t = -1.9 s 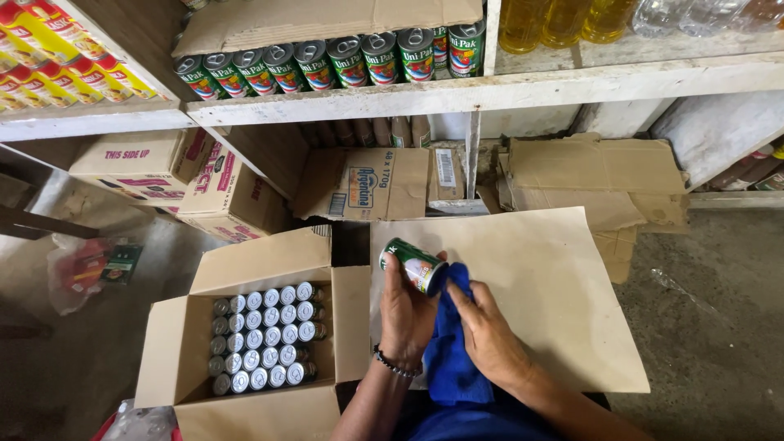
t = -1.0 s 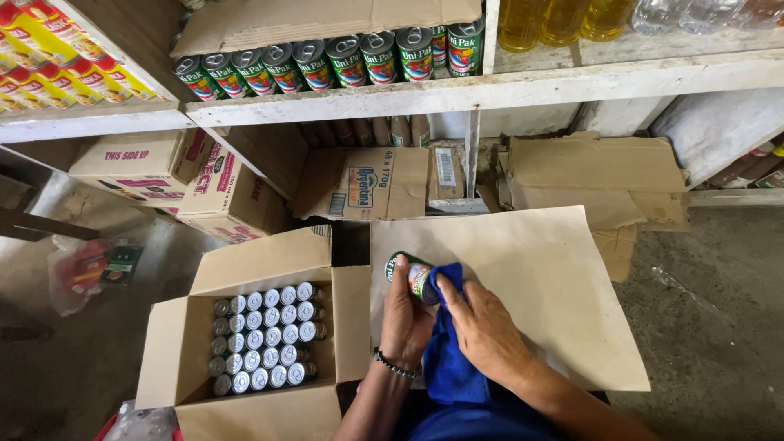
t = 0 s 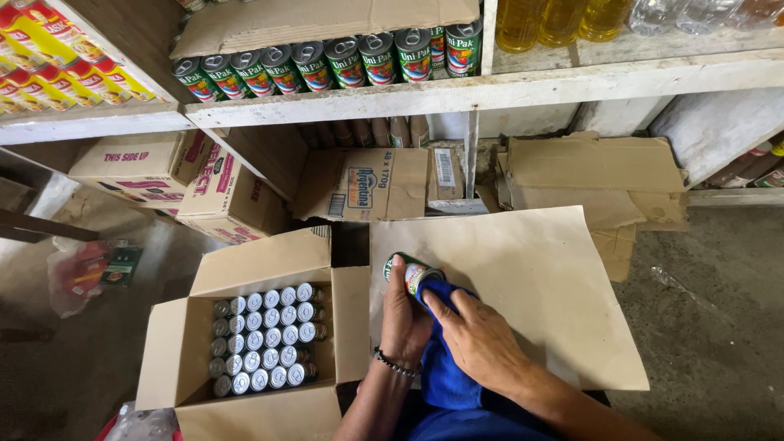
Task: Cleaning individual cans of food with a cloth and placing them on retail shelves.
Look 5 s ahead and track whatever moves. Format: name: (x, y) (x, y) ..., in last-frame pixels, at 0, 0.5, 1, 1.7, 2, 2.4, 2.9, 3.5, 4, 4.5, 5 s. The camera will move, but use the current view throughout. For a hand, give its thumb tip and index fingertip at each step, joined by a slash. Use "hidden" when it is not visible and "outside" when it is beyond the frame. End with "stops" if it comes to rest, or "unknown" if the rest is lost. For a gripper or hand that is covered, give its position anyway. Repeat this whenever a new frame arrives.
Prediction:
green Uni-Pak can: (413, 276) (412, 278) (412, 277) (412, 276) (413, 282) (412, 278) (415, 281) (414, 278) (417, 277) (408, 271) (429, 274)
blue cloth: (447, 349) (450, 348) (450, 349) (449, 351) (453, 348) (450, 349) (455, 343) (449, 348) (454, 344) (457, 348) (472, 355)
left hand: (396, 260)/(416, 266) (397, 262)/(417, 268) (396, 263)/(413, 267) (394, 262)/(412, 268) (399, 266)/(416, 276) (396, 260)/(413, 264) (398, 262)/(415, 271) (404, 264)/(414, 267) (410, 263)/(415, 263) (367, 249)/(405, 250) (400, 254)/(431, 250)
right hand: (440, 326)/(427, 290) (449, 320)/(433, 285) (452, 319)/(446, 279) (448, 337)/(434, 307) (455, 318)/(444, 284) (455, 332)/(431, 311) (467, 312)/(449, 284) (459, 329)/(439, 312) (468, 318)/(449, 301) (472, 345)/(460, 312) (468, 312)/(464, 290)

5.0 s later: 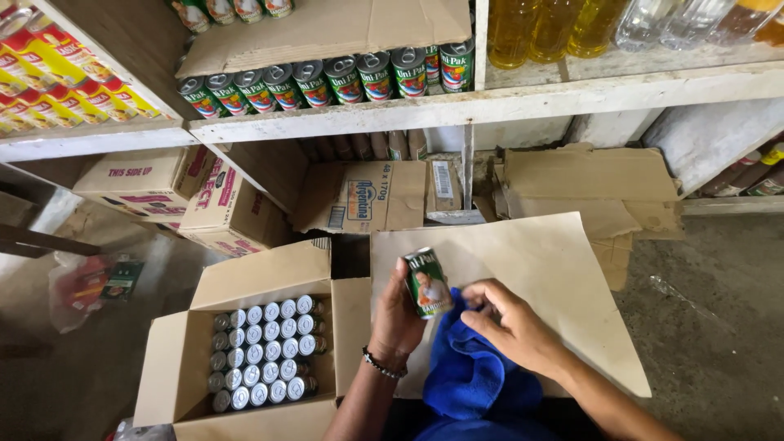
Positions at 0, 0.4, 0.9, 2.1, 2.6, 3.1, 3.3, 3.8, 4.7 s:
green Uni-Pak can: (428, 283) (441, 287) (426, 238) hidden hidden hidden outside outside hidden
blue cloth: (472, 365) (479, 295) (479, 295) (479, 295) (479, 295) (479, 295) (479, 295) (479, 295) (495, 353)
left hand: (399, 263)/(429, 259) (426, 269)/(435, 260) (439, 276)/(411, 221) (308, 18)/(308, 4) (311, 14)/(308, 6) (307, 8)/outside (299, 16)/outside (440, 246)/(433, 221) (390, 346)/(388, 334)
right hand: (466, 320)/(463, 298) (452, 317)/(448, 274) (438, 271)/(437, 231) unknown

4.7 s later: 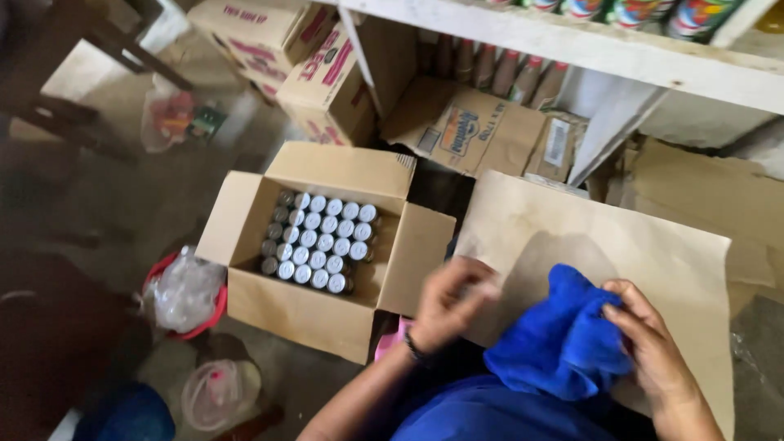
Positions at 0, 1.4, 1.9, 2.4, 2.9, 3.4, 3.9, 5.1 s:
green Uni-Pak can: (361, 251) (354, 242) (407, 203) (556, 257) (548, 272) (545, 278) (556, 274) (541, 269)
blue cloth: (564, 337) (601, 385) (578, 338) (608, 294) (567, 287) (557, 289) (580, 284) (554, 282)
left hand: (489, 295)/(491, 282) (362, 252)/(346, 242) (394, 206)/(398, 177) (579, 304)/(576, 239) (556, 288)/(558, 259) (552, 305)/(573, 255) (565, 285)/(570, 252) (563, 291)/(558, 248)
right hand: (609, 314)/(600, 293) (629, 337)/(621, 319) (644, 310)/(629, 291) (699, 279)/(696, 259) (561, 288)/(561, 254) (563, 304)/(553, 270) (567, 309)/(579, 282) (573, 306)/(560, 278)

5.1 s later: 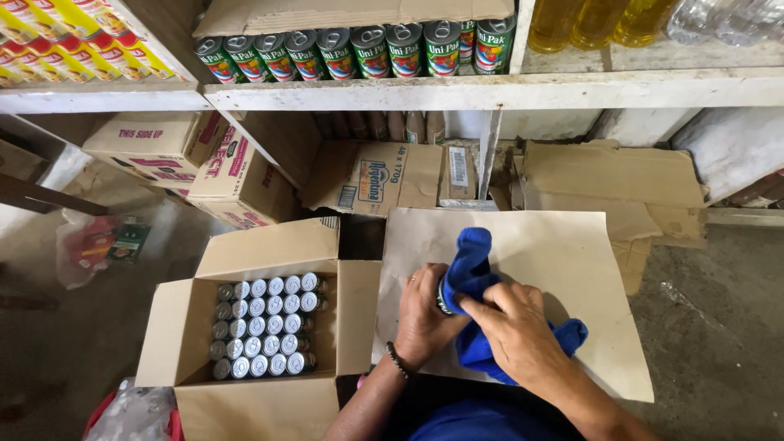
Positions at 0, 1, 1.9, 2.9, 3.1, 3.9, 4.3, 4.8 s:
green Uni-Pak can: (447, 295) hidden (457, 295) (458, 299) (456, 299) (452, 298) (455, 296) (460, 306)
blue cloth: (483, 300) (482, 300) (504, 316) (498, 334) (495, 326) (494, 329) (499, 333) (501, 316)
left hand: (469, 308)/(451, 273) (477, 328)/(471, 287) (476, 314)/(457, 274) (480, 316)/(459, 278) (477, 314)/(459, 276) (474, 316)/(458, 277) (483, 325)/(461, 275) (437, 258)/(477, 276)
right hand: (474, 320)/(457, 299) (466, 326)/(460, 316) (471, 319)/(471, 283) (476, 316)/(468, 285) (474, 311)/(461, 282) (469, 337)/(461, 306) (479, 331)/(463, 302) (467, 322)/(453, 291)

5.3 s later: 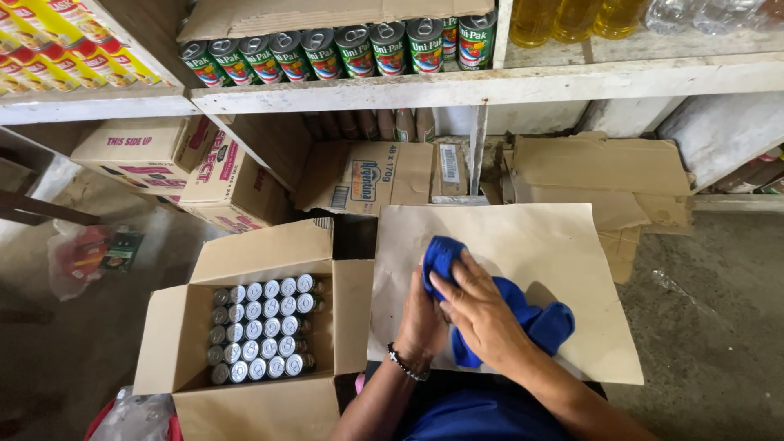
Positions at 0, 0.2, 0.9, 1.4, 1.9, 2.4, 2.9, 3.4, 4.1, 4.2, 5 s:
green Uni-Pak can: (449, 295) (449, 292) (432, 266) (448, 291) (455, 290) (453, 289) (452, 288) (459, 288) (444, 280) (442, 279) (452, 282)
blue cloth: (500, 306) (503, 309) (496, 313) (488, 323) (487, 319) (498, 313) (485, 323) (484, 318) (502, 313) (498, 311) (484, 318)
left hand: (419, 268)/(445, 270) (424, 264)/(457, 271) (400, 257)/(436, 253) (416, 261)/(452, 261) (446, 271)/(460, 270) (429, 266)/(433, 248) (427, 264)/(455, 270) (454, 270)/(459, 257) (423, 249)/(450, 250) (427, 253)/(454, 267) (441, 261)/(450, 250)
right hand: (444, 307)/(431, 276) (469, 271)/(462, 238) (441, 331)/(433, 298) (472, 270)/(453, 249) (480, 257)/(460, 238) (444, 307)/(431, 274) (477, 270)/(452, 256) (486, 261)/(466, 240) (443, 308)/(439, 266) (453, 287)/(454, 244) (477, 269)/(454, 256)

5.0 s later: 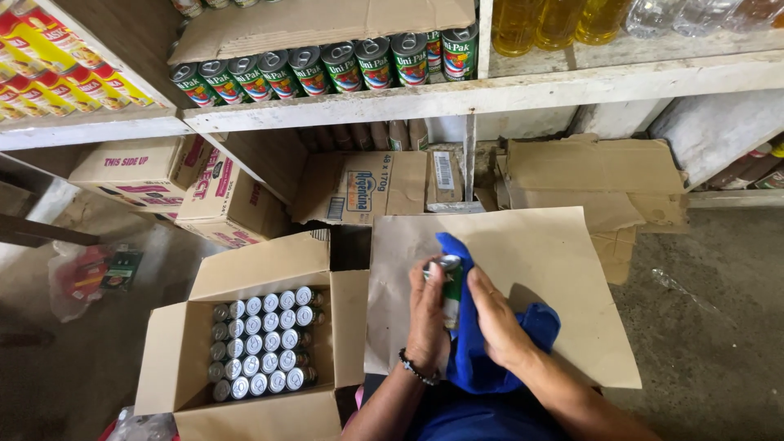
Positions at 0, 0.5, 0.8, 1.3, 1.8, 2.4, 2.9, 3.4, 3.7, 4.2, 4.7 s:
green Uni-Pak can: (447, 290) (438, 274) (429, 256) (435, 262) (438, 268) (431, 263) (431, 263) (443, 267) (431, 264) (437, 270) (439, 268)
blue cloth: (480, 326) (475, 327) (484, 327) (496, 300) (500, 300) (482, 347) (480, 346) (478, 328) (476, 324) (477, 324) (482, 332)
left hand: (436, 270)/(445, 258) (401, 257)/(422, 239) (403, 241)/(420, 237) (424, 250)/(432, 246) (429, 256)/(432, 256) (428, 260)/(414, 241) (407, 255)/(426, 245) (412, 253)/(438, 252) (413, 259)/(427, 260) (423, 260)/(433, 263) (422, 261)/(430, 262)
right hand: (472, 277)/(449, 264) (475, 294)/(464, 265) (488, 309)/(489, 281) (477, 301)/(456, 278) (481, 308)/(456, 283) (481, 318)/(461, 298) (501, 313)/(476, 297) (488, 294)/(480, 259) (464, 322)/(442, 292) (474, 310)/(456, 272) (454, 331)/(453, 294)

